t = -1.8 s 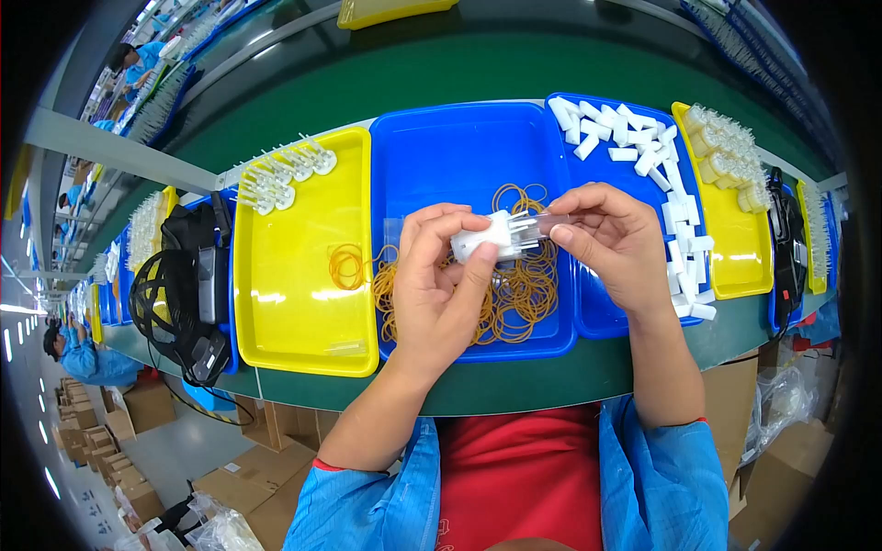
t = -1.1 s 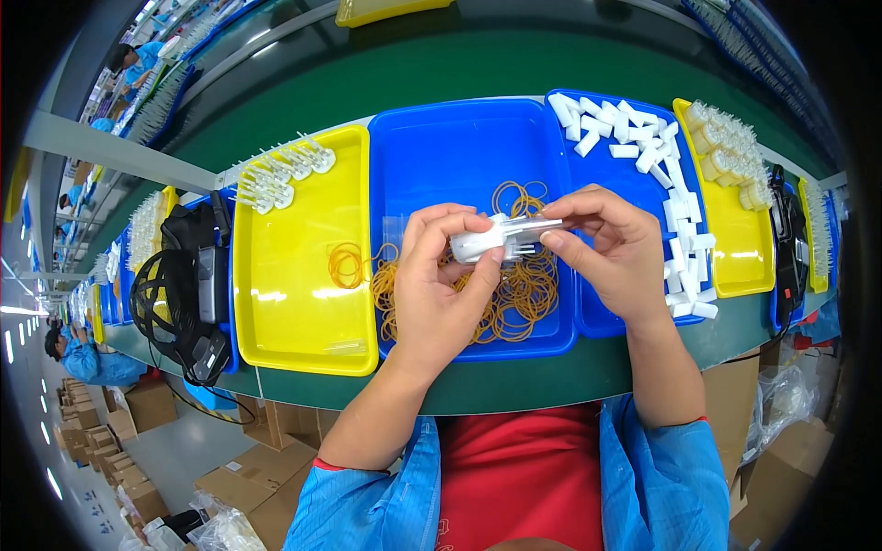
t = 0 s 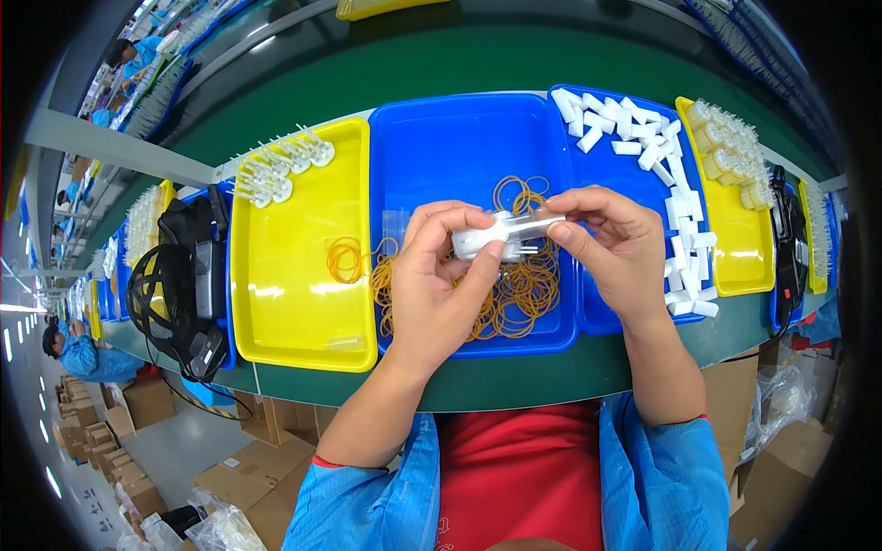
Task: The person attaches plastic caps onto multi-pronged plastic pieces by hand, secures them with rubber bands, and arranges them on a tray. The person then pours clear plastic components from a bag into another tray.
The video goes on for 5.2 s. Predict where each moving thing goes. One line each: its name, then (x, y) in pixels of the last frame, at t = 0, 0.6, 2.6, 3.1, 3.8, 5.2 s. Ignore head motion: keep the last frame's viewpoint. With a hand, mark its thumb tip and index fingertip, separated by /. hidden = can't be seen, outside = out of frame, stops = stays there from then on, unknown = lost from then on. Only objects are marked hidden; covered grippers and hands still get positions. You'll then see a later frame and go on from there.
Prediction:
white multi-pronged plastic piece: (487, 238) (482, 238) (480, 233) (488, 228) (498, 231) (514, 225)
clear plastic cap: (533, 225) (527, 225) (527, 225) (538, 216) (523, 200) (521, 227)
left hand: (496, 248)/(490, 222) (498, 247)/(488, 222) (502, 251)/(492, 223) (488, 242)/(475, 214) (502, 250)/(475, 233) (483, 236)/(485, 209)
right hand: (551, 230)/(549, 205) (546, 235)/(548, 211) (549, 232)/(551, 207) (542, 228)/(561, 168) (497, 263)/(538, 166) (517, 253)/(528, 194)

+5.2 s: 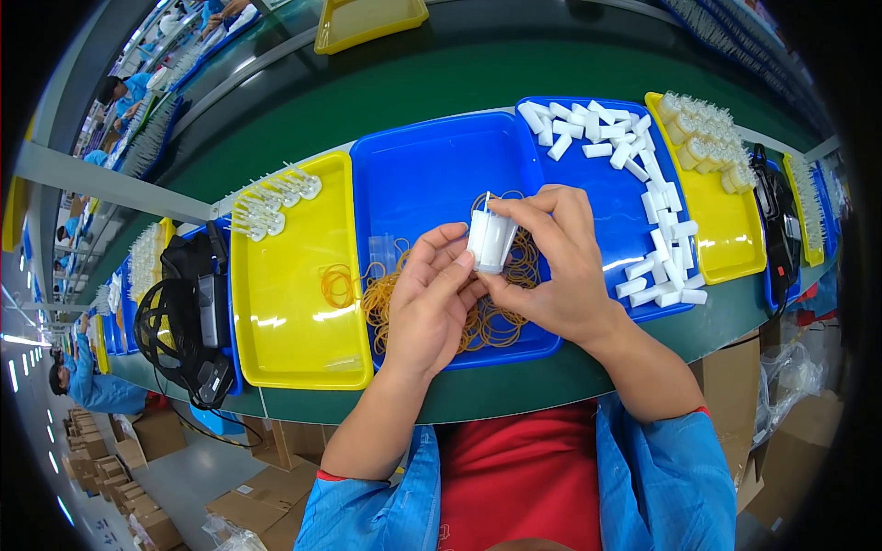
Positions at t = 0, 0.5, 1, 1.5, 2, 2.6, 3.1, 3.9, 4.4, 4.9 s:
white multi-pronged plastic piece: (489, 240) (489, 240) (487, 237) (362, 214) (410, 224) (451, 236) (459, 242) stops
clear plastic cap: (496, 241) (494, 241) (493, 240) (373, 212) (423, 230) hidden hidden hidden hidden hidden
clear plastic cap: hidden hidden hidden hidden (460, 239) (518, 210) (509, 224) (499, 234) (498, 235) (491, 238)
left hand: (461, 253)/(463, 227) (461, 252)/(462, 228) (467, 254)/(459, 225) (350, 239)/(336, 210) (382, 240)/(382, 207) (432, 254)/(433, 226) (459, 263)/(451, 230) (464, 261)/(457, 230) (469, 260)/(462, 231) (464, 255)/(458, 230)
right hand: (494, 267)/(496, 209) (492, 267)/(496, 210) (494, 267)/(496, 210) (459, 224)/(447, 205) (482, 247)/(465, 228) (539, 219)/(525, 194) (541, 213)/(524, 203) (525, 226)/(509, 212) (522, 229)/(509, 214) (517, 241)/(508, 220)

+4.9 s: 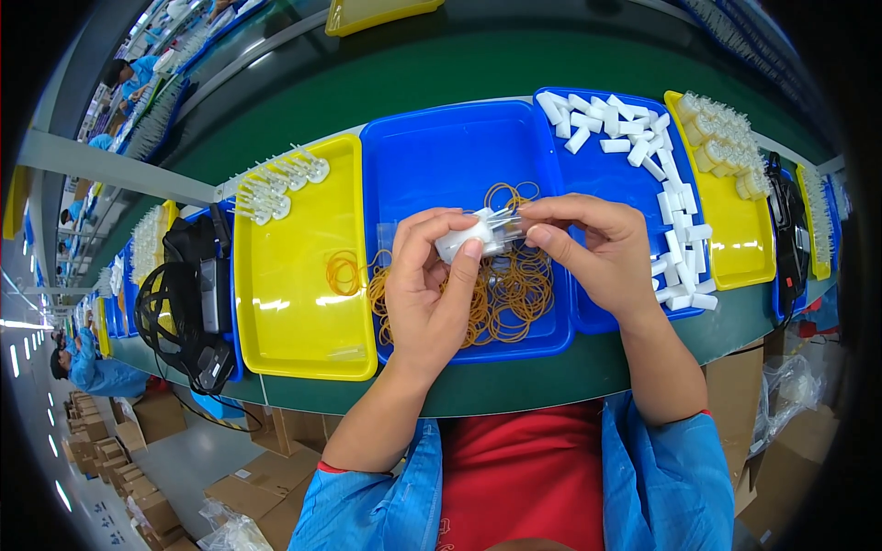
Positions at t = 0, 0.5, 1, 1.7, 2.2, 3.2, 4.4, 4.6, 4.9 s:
white multi-pronged plastic piece: (470, 237) (471, 239) (470, 238) (474, 240) (472, 240) (479, 238) (492, 235) stops
left hand: (477, 246)/(472, 220) (480, 247)/(476, 226) (481, 246)/(475, 224) (487, 248)/(482, 231) (485, 248)/(476, 231) (488, 258)/(477, 237) (472, 247)/(469, 235) stops
right hand: (533, 234)/(525, 212) (530, 232)/(524, 208) (529, 225)/(523, 201) (533, 224)/(526, 207) (530, 232)/(523, 214) (533, 232)/(521, 213) (499, 265)/(507, 185) (500, 262)/(501, 185) (504, 265)/(501, 193)

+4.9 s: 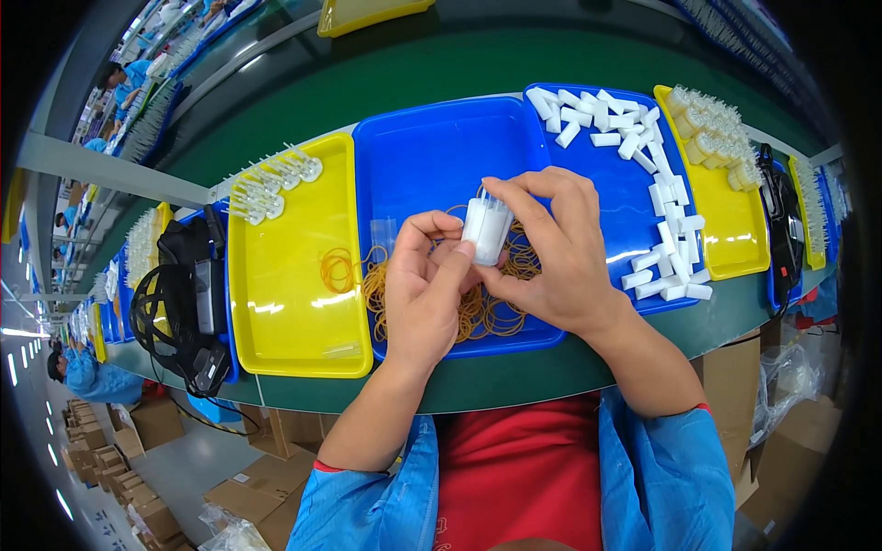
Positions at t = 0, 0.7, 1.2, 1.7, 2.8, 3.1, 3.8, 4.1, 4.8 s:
white multi-pronged plastic piece: (485, 230) (484, 230) (391, 199) (342, 209) (414, 210) (406, 215) (424, 219) (452, 223) (461, 229)
clear plastic cap: (492, 227) (489, 234) (398, 202) hidden hidden hidden hidden hidden hidden
clear plastic cap: hidden hidden hidden hidden (455, 243) (456, 243) (505, 178) (505, 211) (515, 209)
left hand: (467, 245)/(459, 223) (463, 240)/(459, 211) (377, 219)/(371, 191) (311, 231)/(310, 201) (418, 226)/(395, 200) (415, 227)/(387, 200) (431, 233)/(409, 206) (460, 242)/(447, 215) (464, 245)/(454, 219)
right hand: (497, 258)/(492, 185) (496, 264)/(485, 206) (489, 200)/(482, 177) (393, 246)/(389, 227) (482, 243)/(481, 226) (473, 243)/(476, 223) (532, 191)/(527, 168) (539, 209)/(523, 183) (545, 194)/(524, 190)

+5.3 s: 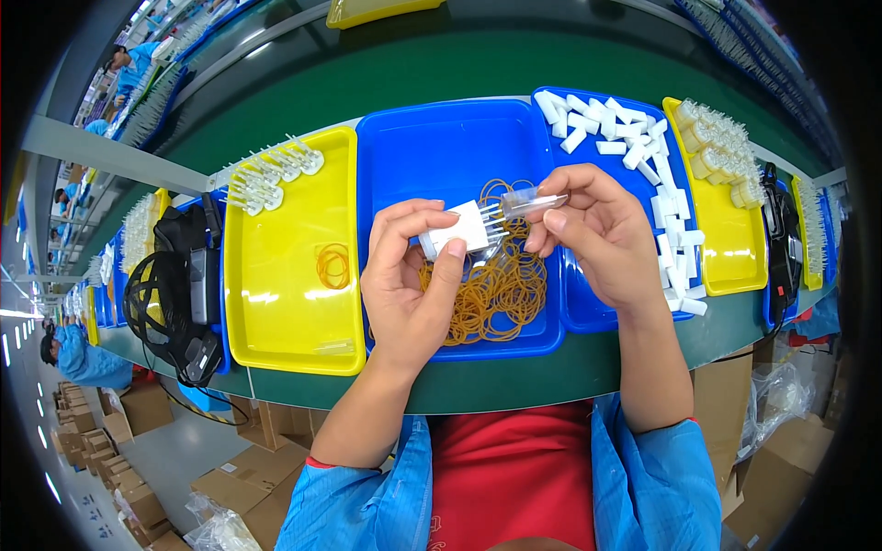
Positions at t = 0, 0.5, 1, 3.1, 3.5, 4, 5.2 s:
clear plastic cap: (532, 202) (533, 213) (533, 211) (510, 226) (508, 225) (503, 227) (505, 232)
right hand: (551, 215)/(541, 191) (539, 236)/(547, 214) (544, 219)/(540, 190) (528, 241)/(525, 212) (527, 239)/(525, 206) (525, 240)/(523, 213) (526, 239)/(521, 213)

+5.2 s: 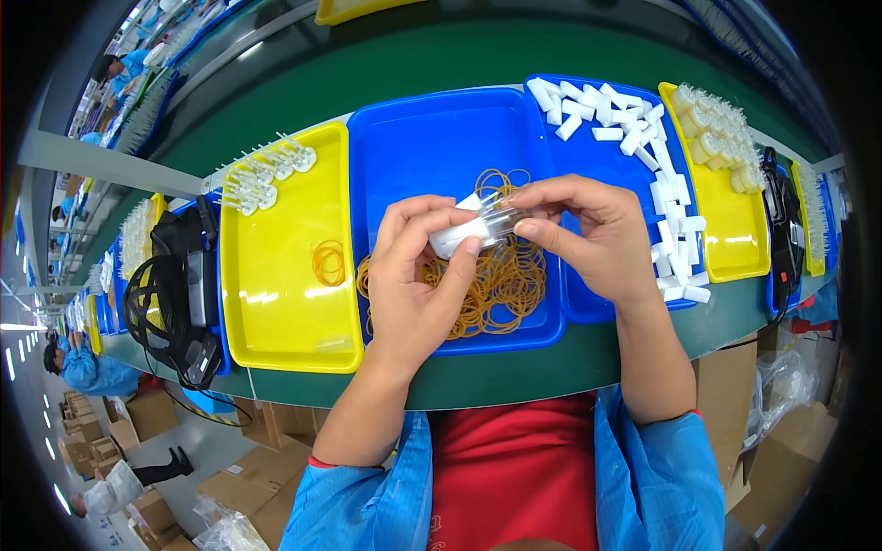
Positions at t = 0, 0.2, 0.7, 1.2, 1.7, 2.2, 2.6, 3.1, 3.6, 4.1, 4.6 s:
white multi-pronged plastic piece: (462, 229) (462, 229) (463, 221) (466, 215) (476, 217) (477, 220) (476, 218) (354, 184) (306, 203) (363, 193) (390, 196)
clear plastic cap: (502, 222) (500, 221) (503, 211) (497, 183) (495, 178) (486, 215) (483, 222) (366, 186) (316, 206) hidden hidden
clear plastic cap: hidden hidden hidden hidden hidden hidden hidden hidden (390, 257) (426, 229) (448, 242)
left hand: (471, 243)/(468, 217) (472, 242)/(468, 216) (464, 237)/(458, 213) (458, 233)/(449, 210) (478, 242)/(453, 215) (446, 229)/(439, 192) (455, 228)/(459, 196) (342, 207)/(333, 175) (278, 228)/(278, 187) (337, 210)/(336, 174) (364, 209)/(366, 174)
right hand: (523, 228)/(517, 202) (522, 230)/(515, 205) (515, 220)/(515, 177) (490, 242)/(514, 146) (480, 250)/(510, 145) (486, 252)/(493, 177) (488, 250)/(484, 192) (452, 213)/(440, 171) (400, 271)/(389, 250) (450, 239)/(444, 225) (467, 240)/(459, 218)

